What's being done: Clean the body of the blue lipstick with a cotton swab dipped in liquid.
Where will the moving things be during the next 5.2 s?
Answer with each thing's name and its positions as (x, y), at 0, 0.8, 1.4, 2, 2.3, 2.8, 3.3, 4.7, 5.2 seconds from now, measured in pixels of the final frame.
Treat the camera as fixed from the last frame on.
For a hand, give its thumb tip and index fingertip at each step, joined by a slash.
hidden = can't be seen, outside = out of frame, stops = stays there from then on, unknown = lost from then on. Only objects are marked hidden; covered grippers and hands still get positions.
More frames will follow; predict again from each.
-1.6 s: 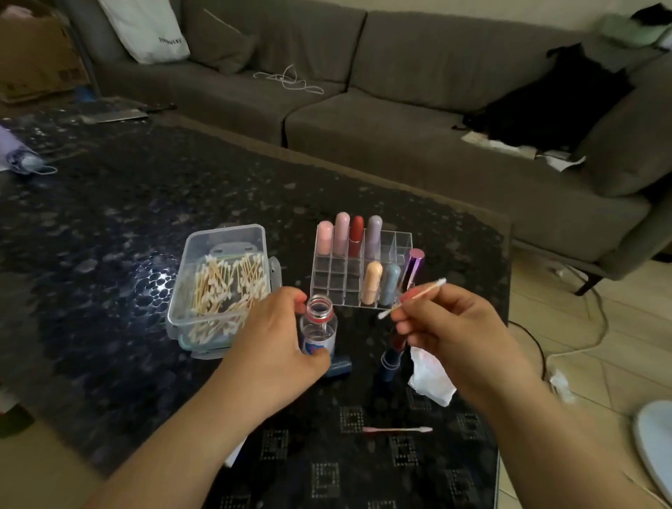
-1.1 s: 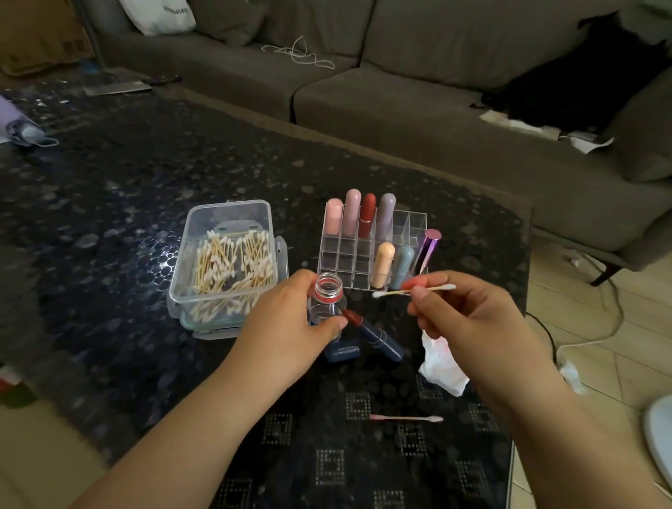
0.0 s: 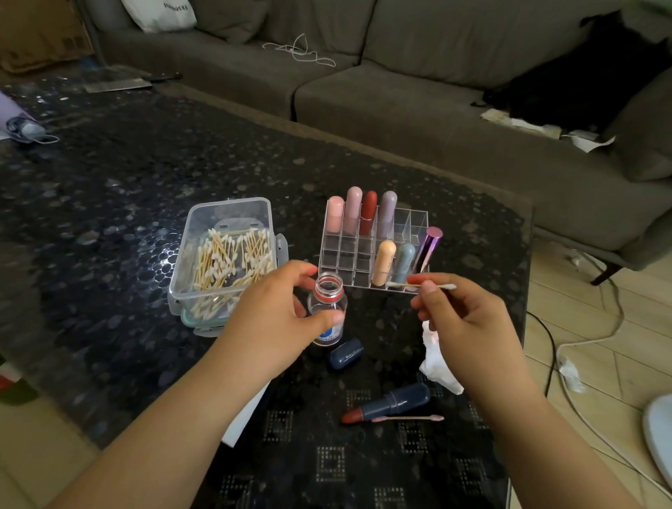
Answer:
blue lipstick: (387, 404) (387, 404) (387, 404) (387, 404) (387, 404) (387, 404) (387, 404) (394, 330) (392, 312)
wooden cotton swab: (421, 287) (384, 296) (372, 308) (392, 290) (400, 307) (430, 317) (473, 327) (439, 310) (432, 306)
small clear bottle with red neck ring: (328, 310) (341, 307) (343, 302) (325, 294) (326, 302) stops
left hand: (343, 312)/(326, 266) (348, 325)/(348, 279) (335, 324)/(338, 263) (343, 305)/(342, 279) (339, 311)/(340, 276) (319, 326)/(333, 330) (409, 378)/(391, 369) (383, 366)/(421, 343) (411, 342)/(410, 315)
right hand: (425, 280)/(405, 278) (386, 297)/(367, 297) (372, 312)/(352, 298) (400, 292)/(384, 285) (406, 305)/(395, 296) (442, 318)/(428, 308) (481, 325)/(471, 318) (437, 321)/(414, 336) (437, 322)/(410, 331)

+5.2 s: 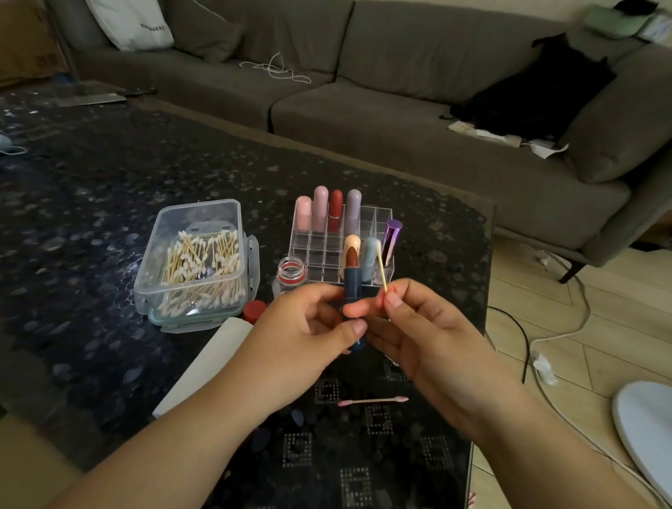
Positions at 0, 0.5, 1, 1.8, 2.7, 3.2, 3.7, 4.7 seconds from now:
wooden cotton swab: (384, 283) (399, 288) (413, 279) (416, 277) (423, 269) (432, 267) (417, 277) (406, 284)
left hand: (368, 321)/(365, 294) (353, 323)/(355, 300) (362, 335)/(367, 305) (366, 337)/(375, 302) (359, 331)/(379, 294) (356, 326)/(395, 298) (357, 325)/(386, 296) (379, 333)/(383, 293)
right hand: (388, 297)/(365, 309) (406, 297)/(392, 295) (417, 283)/(407, 287) (422, 282)/(408, 283) (430, 273)/(415, 278) (434, 264)/(426, 275) (423, 282)/(411, 286) (412, 291)/(402, 298)

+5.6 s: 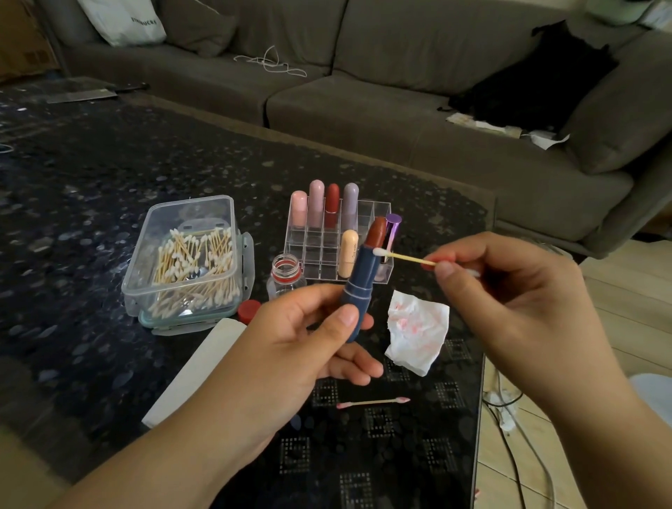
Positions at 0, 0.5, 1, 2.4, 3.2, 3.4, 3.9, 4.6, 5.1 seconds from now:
wooden cotton swab: (425, 262) (425, 263) (416, 262) (418, 281) (425, 272) (429, 256) (418, 266) (403, 276) (404, 278)
left hand: (359, 317)/(375, 296) (367, 321)/(378, 299) (380, 326)/(369, 305) (372, 296)/(386, 305) (356, 299)/(408, 307) (354, 301)/(408, 311) (369, 325)/(373, 314) (359, 301)/(375, 279) (372, 300)/(354, 282)
right hand: (433, 270)/(420, 279) (431, 268)/(417, 278) (421, 271)/(410, 282) (423, 283)/(413, 296) (440, 274)/(418, 280) (444, 266)/(423, 272) (421, 270)/(411, 278) (407, 283)/(397, 300) (406, 285)/(395, 297)

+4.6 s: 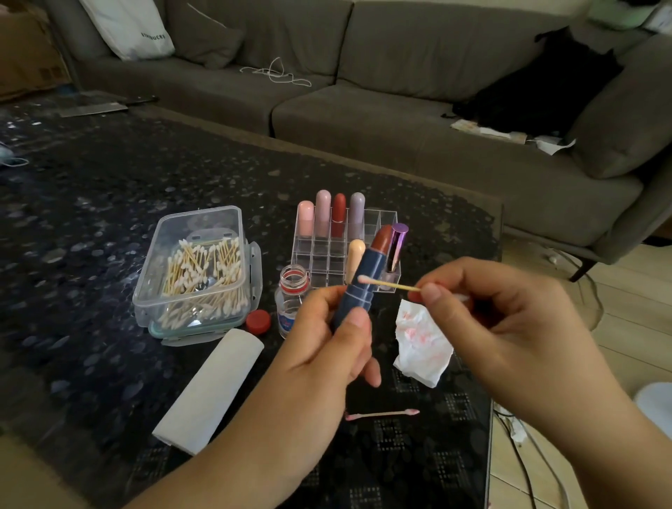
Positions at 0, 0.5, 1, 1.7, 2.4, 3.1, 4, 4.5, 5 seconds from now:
wooden cotton swab: (413, 289) (413, 291) (418, 280) (397, 303) (397, 294) (404, 286) (420, 286) (423, 287) (426, 287)
left hand: (369, 314)/(384, 292) (382, 313)/(363, 294) (374, 331)/(348, 298) (369, 318)/(347, 302) (352, 303)/(388, 297) (356, 310)/(389, 300) (368, 320)/(383, 292) (358, 307)/(400, 304) (367, 316)/(398, 309)
right hand: (417, 295)/(407, 313) (416, 297)/(405, 310) (420, 291)/(414, 311) (404, 315)/(396, 331) (399, 302)/(391, 314) (413, 287)/(398, 311) (432, 286)/(409, 296) (436, 285)/(416, 302) (442, 283)/(418, 300)

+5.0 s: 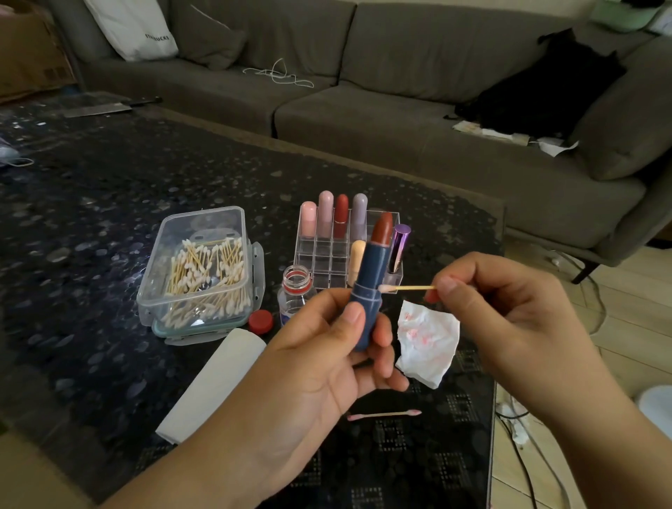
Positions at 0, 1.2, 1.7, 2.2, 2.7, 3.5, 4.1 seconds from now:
blue lipstick: (370, 281) (365, 278) (365, 282) (364, 284) (351, 288) (355, 287) (357, 284)
wooden cotton swab: (428, 288) (430, 291) (429, 293) (426, 290) (416, 296) (406, 300) (414, 298)
left hand: (370, 316)/(401, 309) (372, 302)/(405, 307) (361, 300)/(396, 317) (354, 289)/(404, 311) (373, 320)/(371, 302) (399, 326)/(356, 301) (387, 319)/(365, 295)
right hand: (445, 284)/(421, 301) (447, 288)/(429, 314) (446, 290)/(425, 313) (441, 290)/(412, 298) (423, 298)/(411, 307) (403, 304)/(404, 328) (419, 299)/(409, 310)

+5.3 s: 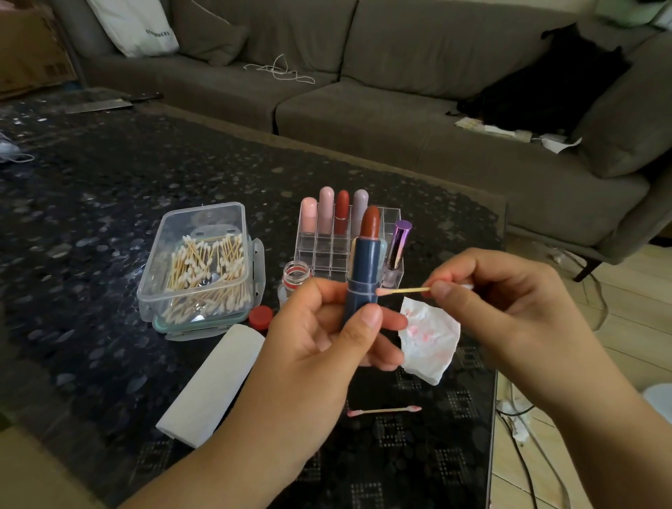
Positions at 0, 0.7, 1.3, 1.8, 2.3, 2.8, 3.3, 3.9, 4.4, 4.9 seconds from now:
wooden cotton swab: (425, 289) (412, 291) (424, 290) (410, 291) (425, 291) (425, 290) (415, 293) (420, 294) (415, 288) (433, 281)
left hand: (387, 300)/(381, 290) (374, 316)/(383, 297) (359, 300)/(397, 301) (378, 312)/(393, 287) (360, 297)/(408, 301) (373, 307)/(410, 305) (390, 323)/(398, 297) (391, 303)/(415, 303) (378, 306)/(407, 308) (373, 299)/(408, 312)
right hand: (438, 294)/(418, 297) (418, 296)/(408, 299) (438, 296)/(418, 299) (423, 297)/(405, 298) (438, 294)/(419, 296) (437, 295)/(418, 298) (428, 296)/(412, 303) (433, 296)/(417, 306) (428, 291)/(413, 300) (449, 284)/(428, 293)

